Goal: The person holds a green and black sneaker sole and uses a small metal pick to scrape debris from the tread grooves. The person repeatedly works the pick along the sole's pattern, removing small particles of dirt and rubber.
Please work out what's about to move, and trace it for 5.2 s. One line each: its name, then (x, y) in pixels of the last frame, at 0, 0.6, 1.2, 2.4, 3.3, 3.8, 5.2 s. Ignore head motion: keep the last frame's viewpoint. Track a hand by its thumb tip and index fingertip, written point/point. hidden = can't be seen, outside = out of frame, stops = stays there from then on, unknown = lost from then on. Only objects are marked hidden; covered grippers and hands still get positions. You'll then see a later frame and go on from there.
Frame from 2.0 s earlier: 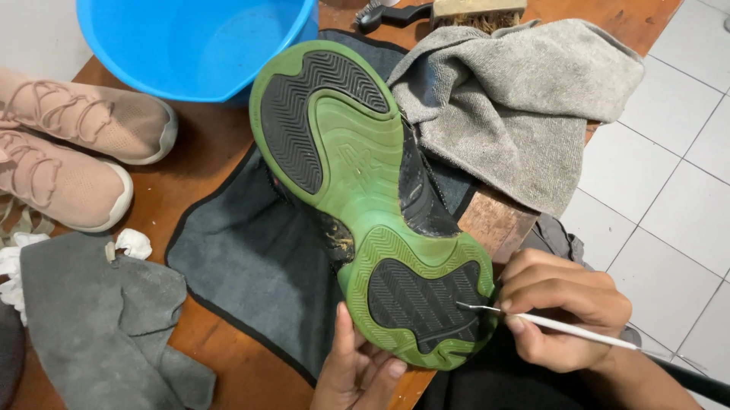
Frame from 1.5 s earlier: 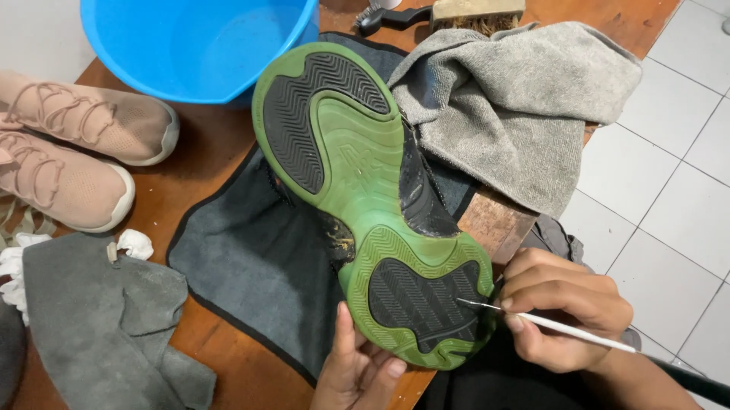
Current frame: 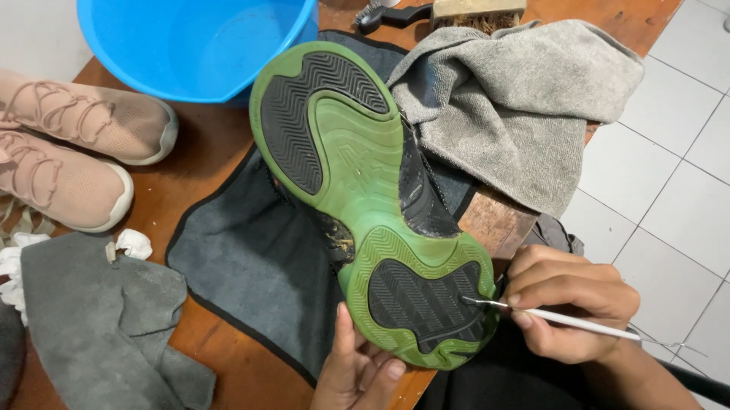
white-handled metal pick: (574, 322) (576, 323) (580, 324) (577, 342) (574, 347) (572, 349) (598, 285)
right hand: (514, 311)/(510, 303) (517, 314)/(512, 304) (517, 308)/(519, 302) (511, 313)/(521, 316) (505, 318)/(518, 320) (507, 328)/(516, 327) (568, 301)/(574, 272)

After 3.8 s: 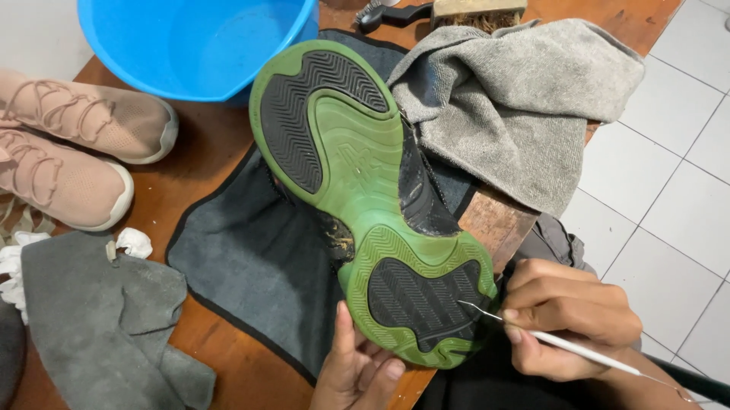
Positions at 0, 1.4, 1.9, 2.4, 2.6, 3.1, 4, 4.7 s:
white-handled metal pick: (573, 347) (598, 284) (583, 303) (566, 305) (556, 294) (551, 300) (550, 292) (551, 302)
right hand: (507, 327)/(516, 326) (568, 300)/(574, 271) (497, 321)/(504, 313) (502, 316)/(495, 305) (498, 313)/(517, 290) (493, 307)/(509, 296) (493, 299)/(507, 290) (498, 311)/(508, 301)

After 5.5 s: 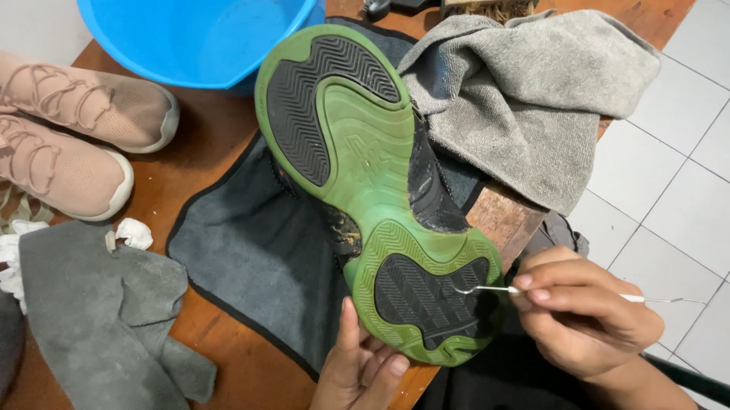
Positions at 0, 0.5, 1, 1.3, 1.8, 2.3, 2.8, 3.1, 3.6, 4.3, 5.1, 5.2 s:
white-handled metal pick: (576, 294) (566, 294) (563, 299) (566, 295) (564, 300) (569, 289) (567, 298) (568, 283) (570, 298) (563, 316) (568, 308) (564, 316)
right hand: (520, 299)/(534, 293) (510, 301)/(522, 297) (513, 314)/(520, 303) (512, 304)/(521, 299) (509, 312)/(518, 304) (513, 298)/(525, 292) (508, 306)/(520, 302) (515, 289)/(525, 284) (511, 299)/(523, 298) (503, 325)/(513, 315) (505, 309)/(520, 304) (506, 320)/(516, 314)

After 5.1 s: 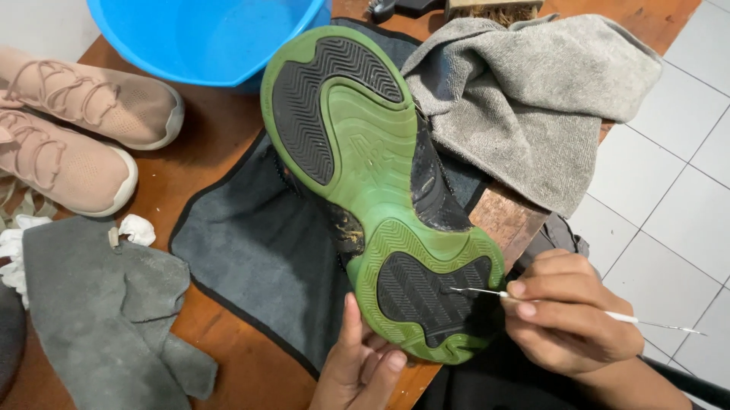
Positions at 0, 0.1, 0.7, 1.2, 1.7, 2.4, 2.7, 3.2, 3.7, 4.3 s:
right hand: (505, 309)/(520, 304) (506, 319)/(516, 313) (501, 317)/(517, 315) (525, 306)/(547, 308) (499, 311)/(516, 317) (504, 303)/(517, 305) (504, 310)/(518, 311) (505, 306)/(519, 310) (511, 309)/(522, 313) (511, 320)/(519, 317)

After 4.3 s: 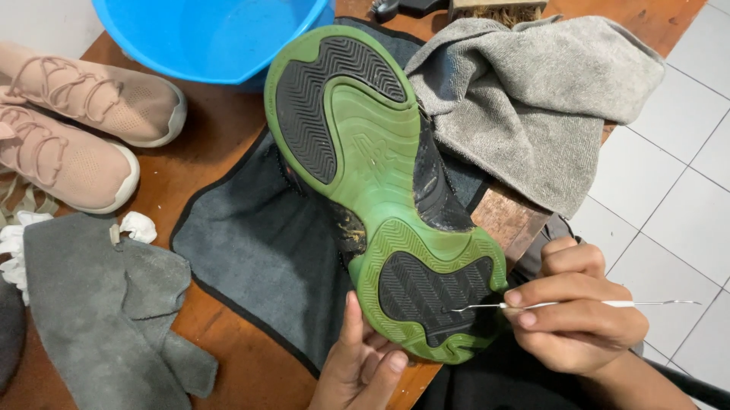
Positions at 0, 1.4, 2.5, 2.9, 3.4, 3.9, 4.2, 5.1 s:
white-handled metal pick: (567, 304) (565, 293) (572, 305) (572, 301) (568, 303) (570, 311) (572, 310) (574, 318)
right hand: (513, 320)/(521, 318) (516, 315)/(521, 314) (512, 313)/(530, 324) (510, 305)/(529, 316) (507, 317)/(524, 319) (510, 317)/(526, 328) (506, 315)/(525, 321) (502, 314)/(522, 325)

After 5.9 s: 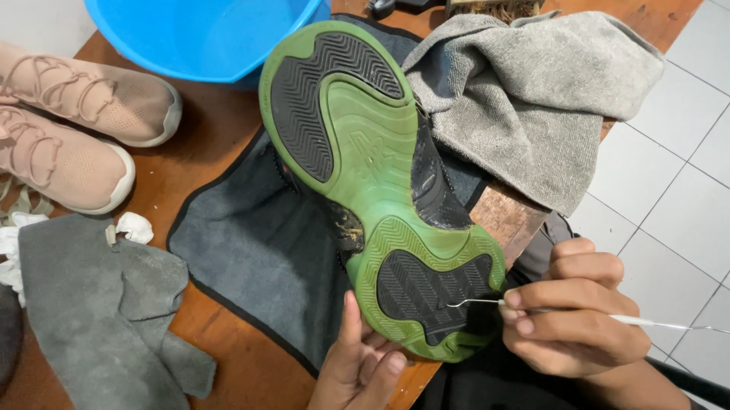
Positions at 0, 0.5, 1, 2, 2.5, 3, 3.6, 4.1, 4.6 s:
white-handled metal pick: (571, 312) (581, 317) (574, 313) (577, 312) (570, 311) (586, 319) (580, 307) (573, 315) (572, 304)
right hand: (501, 317)/(520, 323) (513, 316)/(533, 332) (503, 306)/(527, 322) (509, 297)/(533, 319) (500, 305)/(524, 322) (514, 314)/(543, 330) (506, 295)/(534, 313) (507, 308)/(532, 325) (510, 308)/(534, 320)

